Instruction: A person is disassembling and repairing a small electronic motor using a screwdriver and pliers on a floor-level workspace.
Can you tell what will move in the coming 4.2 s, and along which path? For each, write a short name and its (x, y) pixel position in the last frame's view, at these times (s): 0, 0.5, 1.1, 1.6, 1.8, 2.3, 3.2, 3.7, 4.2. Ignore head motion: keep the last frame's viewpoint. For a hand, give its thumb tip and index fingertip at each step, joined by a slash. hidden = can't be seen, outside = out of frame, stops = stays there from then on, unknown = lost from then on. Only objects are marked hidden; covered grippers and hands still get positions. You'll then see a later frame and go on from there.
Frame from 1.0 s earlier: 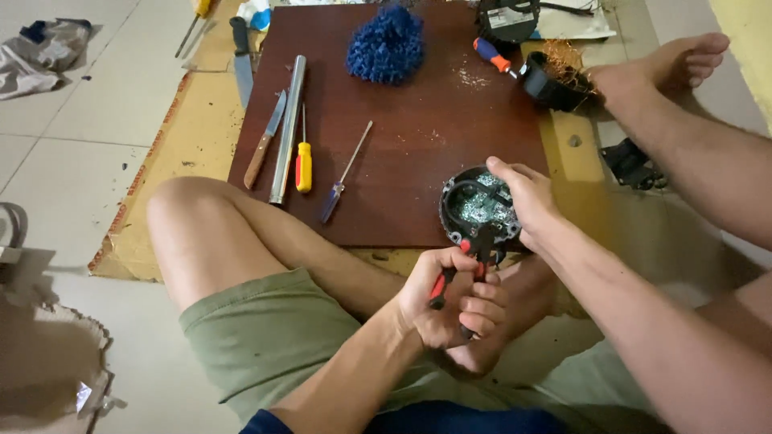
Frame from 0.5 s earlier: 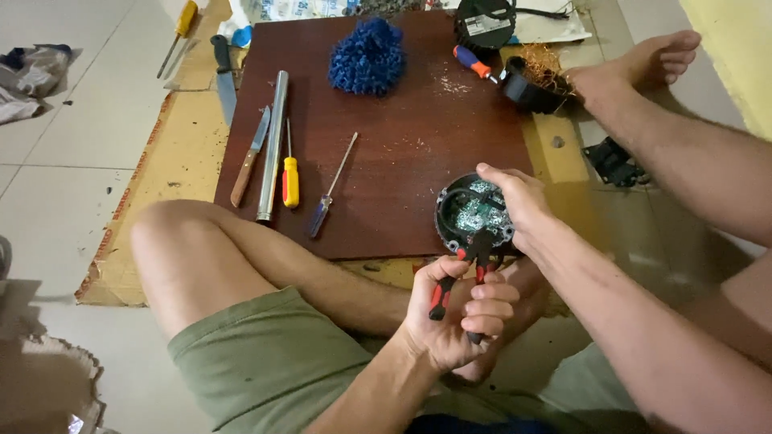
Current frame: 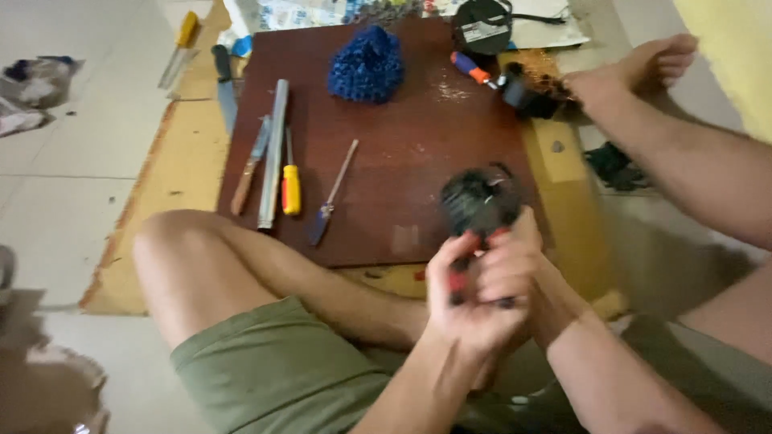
red and black pliers: (479, 253) (418, 282) (371, 221) (387, 227) stops
round black motor housing with green circuit board: (479, 204) (472, 197) (472, 205) (462, 213) (468, 218) (470, 222) (474, 224) stops
left hand: (469, 239)/(491, 240) (449, 279)/(447, 278) (388, 241)/(368, 230) (401, 245)/(371, 221) (437, 208)/(415, 213) (453, 227)/(447, 234) (450, 216)/(435, 221) (451, 213)/(425, 221) (452, 217)/(438, 223)
right hand: (491, 174)/(484, 200) (515, 179)/(519, 189) (515, 187)/(516, 189) (459, 221)/(452, 202) (484, 220)/(463, 206) (481, 212)/(470, 209) (476, 226)/(473, 216) (543, 157)/(540, 161) (566, 77)/(559, 77)

